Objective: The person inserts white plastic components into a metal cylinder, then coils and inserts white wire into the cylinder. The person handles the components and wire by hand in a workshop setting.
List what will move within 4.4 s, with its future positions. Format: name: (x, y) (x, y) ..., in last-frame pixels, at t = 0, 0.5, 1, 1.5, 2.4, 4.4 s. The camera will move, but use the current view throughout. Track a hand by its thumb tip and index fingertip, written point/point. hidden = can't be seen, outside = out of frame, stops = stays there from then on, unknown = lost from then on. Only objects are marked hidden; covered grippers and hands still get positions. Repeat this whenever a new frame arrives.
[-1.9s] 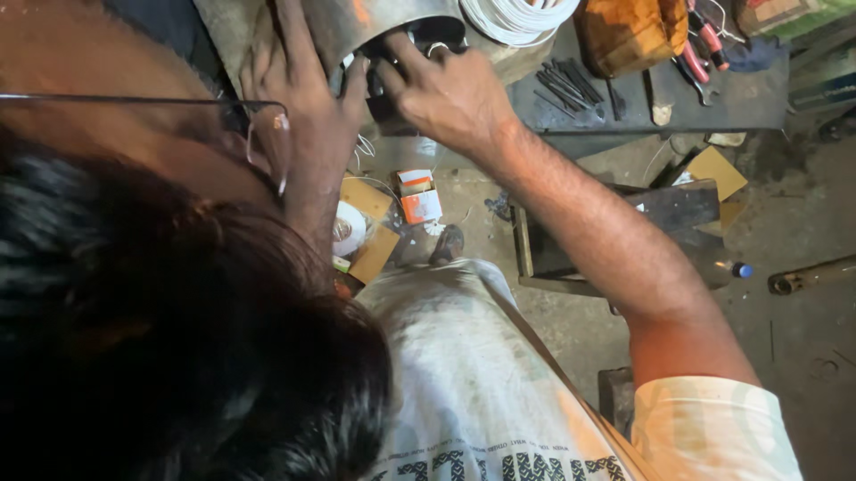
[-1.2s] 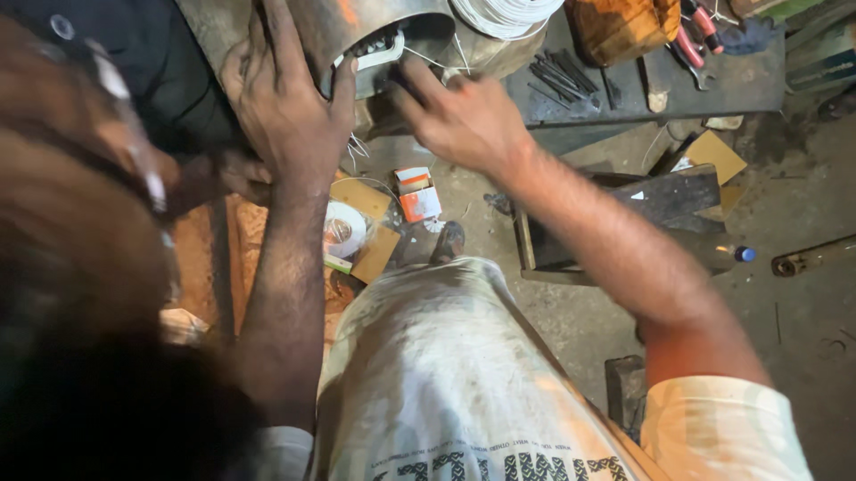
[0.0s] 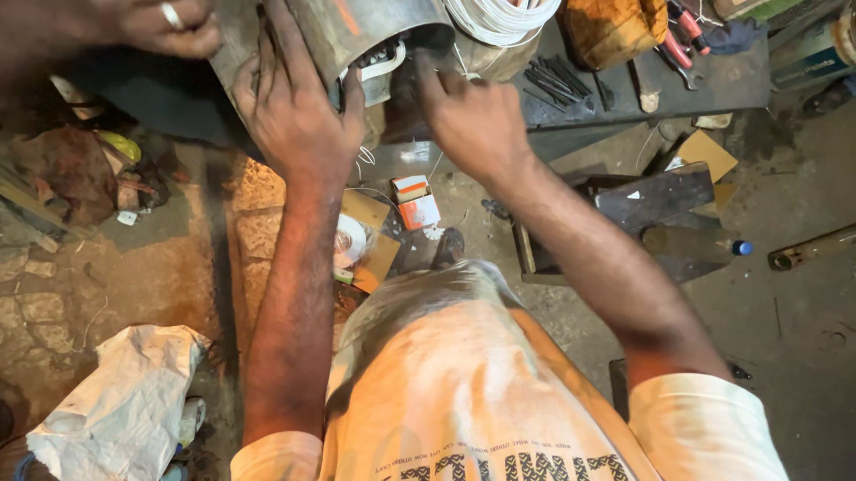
left hand: (352, 77)/(269, 6) (356, 76)/(271, 9) (352, 82)/(263, 10) (313, 138)/(236, 92) (368, 267)/(349, 250) (304, 267)/(291, 252)
right hand: (439, 95)/(426, 47) (435, 86)/(428, 48) (436, 109)/(438, 102) (466, 172)/(473, 147) outside unknown

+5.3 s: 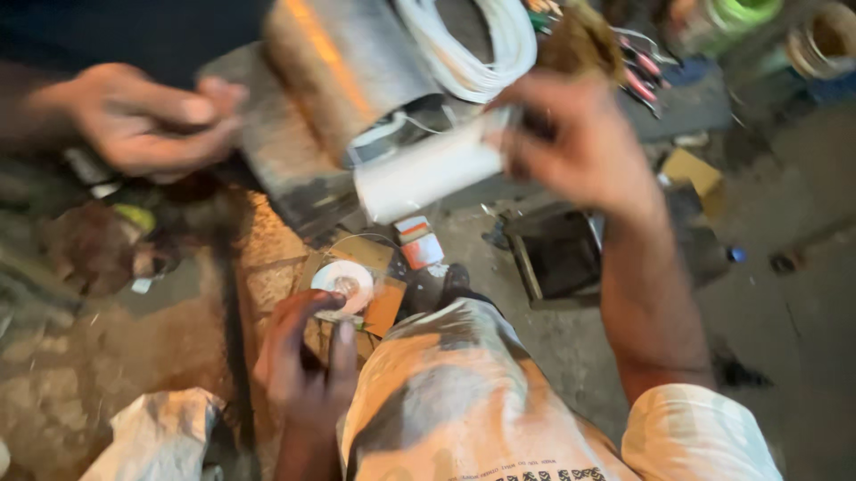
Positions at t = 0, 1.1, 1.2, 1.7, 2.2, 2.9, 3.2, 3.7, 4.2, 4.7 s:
white plastic strip: (441, 167) (597, 79) (595, 84) (603, 108) (596, 132) hidden hidden hidden (662, 80) (602, 261)
white plastic strip: (436, 171) (592, 79) (590, 87) (597, 109) (592, 132) hidden hidden hidden (662, 80) (602, 261)
left hand: (356, 310)/(335, 286) (614, 115)/(628, 102) (611, 114)/(623, 104) (605, 141)/(605, 111) (589, 143)/(596, 129) (543, 172)/(552, 167) (541, 173)/(551, 170) (543, 183)/(551, 179) (545, 225)/(549, 221) (588, 294)/(582, 287)
right hand: (481, 145)/(478, 118) (634, 124)/(640, 111) (643, 113)/(649, 102) (672, 108)/(679, 101) (683, 135)/(690, 122) (590, 61)/(580, 45) (596, 71)/(587, 61) (603, 63)/(597, 55) (699, 90)/(704, 83) (609, 275)/(616, 281)

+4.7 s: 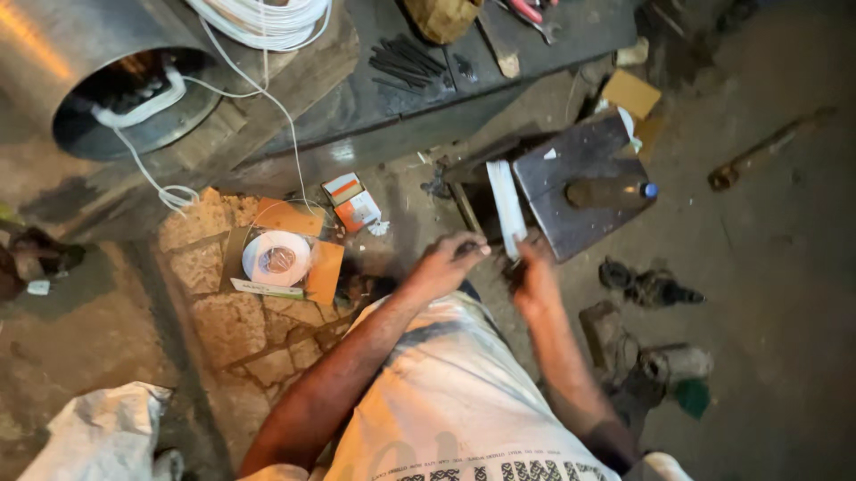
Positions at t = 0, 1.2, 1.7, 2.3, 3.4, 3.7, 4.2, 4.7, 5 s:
white plastic strip: (507, 207) (208, 260) (175, 181) (165, 184) (117, 136) (111, 119) (86, 125) stops
white plastic strip: (507, 207) (206, 256) (143, 239) (121, 240) (90, 194) (99, 241) (207, 209) (279, 154) (198, 84)
left hand: (492, 246)/(489, 239) (271, 271)/(248, 246) (209, 232)/(191, 227) (191, 230)/(169, 226) (139, 178)/(119, 175) (131, 228)/(134, 223) (236, 226)/(248, 216) (325, 200)/(337, 187) (338, 161)/(339, 128)
right hand: (514, 222)/(522, 227) (225, 239)/(239, 212) (172, 160)/(164, 117) (156, 157)/(142, 113) (176, 185)/(139, 122) (141, 145)/(127, 98) (206, 184)/(205, 130) (281, 163)/(269, 121) (261, 108)/(217, 76)

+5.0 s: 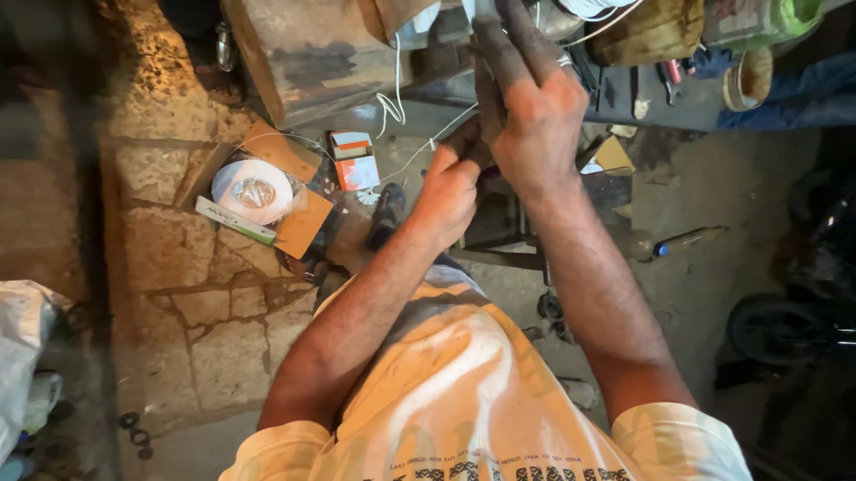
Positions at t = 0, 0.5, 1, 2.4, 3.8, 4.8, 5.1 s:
white plastic strip: (472, 20) hidden hidden (491, 50) outside stops
left hand: (493, 139)/(508, 109) (495, 120)/(513, 96) (491, 125)/(509, 104) (489, 86)/(501, 82) (391, 179)/(406, 176) (391, 203)/(393, 191) (396, 204)/(394, 194)
right hand: (487, 65)/(489, 21) (507, 60)/(494, 1) (511, 58)/(494, 1) (482, 91)/(499, 40) (527, 60)/(555, 87) outside outside

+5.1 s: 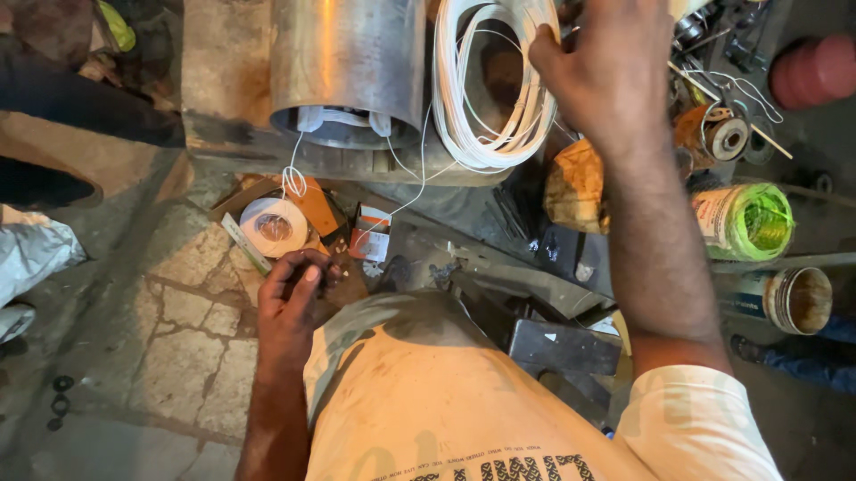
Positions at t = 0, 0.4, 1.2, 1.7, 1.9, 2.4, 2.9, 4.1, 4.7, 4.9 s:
small white wire coil: (515, 94) (539, 115) (375, 300) (361, 287) (362, 278) (377, 270) (339, 265) (361, 267) (363, 254) (368, 256)
left hand: (315, 269)/(321, 261) (300, 274)/(303, 259) (342, 380)/(359, 323) (363, 303)/(361, 272) (351, 276)/(352, 258) (360, 251)/(363, 252) (267, 204)/(296, 219) (343, 223)/(342, 242) (357, 199)/(327, 226) (367, 193)/(337, 225)
right hand: (541, 36)/outside (575, 85)/(597, 50) (460, 320)/(458, 305) (442, 331)/(478, 258) (417, 322)/(433, 249) (460, 327)/(454, 249) (498, 288)/(521, 282) (408, 310)/(435, 266) (428, 276)/(435, 275) (428, 276)/(437, 260)

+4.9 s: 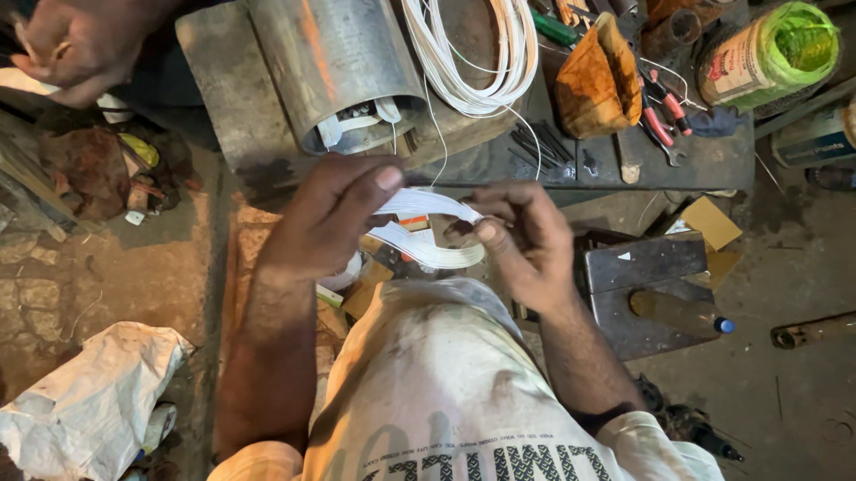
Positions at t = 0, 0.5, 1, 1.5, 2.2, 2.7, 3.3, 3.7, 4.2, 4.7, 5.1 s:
small white wire coil: (420, 227) (426, 234) (415, 233) (421, 217) (418, 211) (420, 204) (423, 209) (419, 208) (424, 210) (425, 223) (437, 213)
left hand: (398, 172)/(385, 211) (435, 203)/(416, 190) (402, 172)/(383, 195) (391, 143)/(381, 176) (378, 140)/(388, 169) (391, 151)/(393, 156) (384, 145)/(396, 166) (377, 139)/(394, 164) (406, 146)/(405, 166) (433, 144)/(419, 167) (410, 140)/(403, 124)
right hand: (477, 224)/(479, 209) (464, 208)/(446, 207) (452, 220)/(456, 193) (447, 226)/(440, 197) (449, 215)/(445, 202) (451, 210)/(446, 195) (484, 183)/(484, 167) (476, 184)/(476, 169) (451, 182)/(456, 149) (442, 182)/(447, 158) (457, 183)/(458, 165)

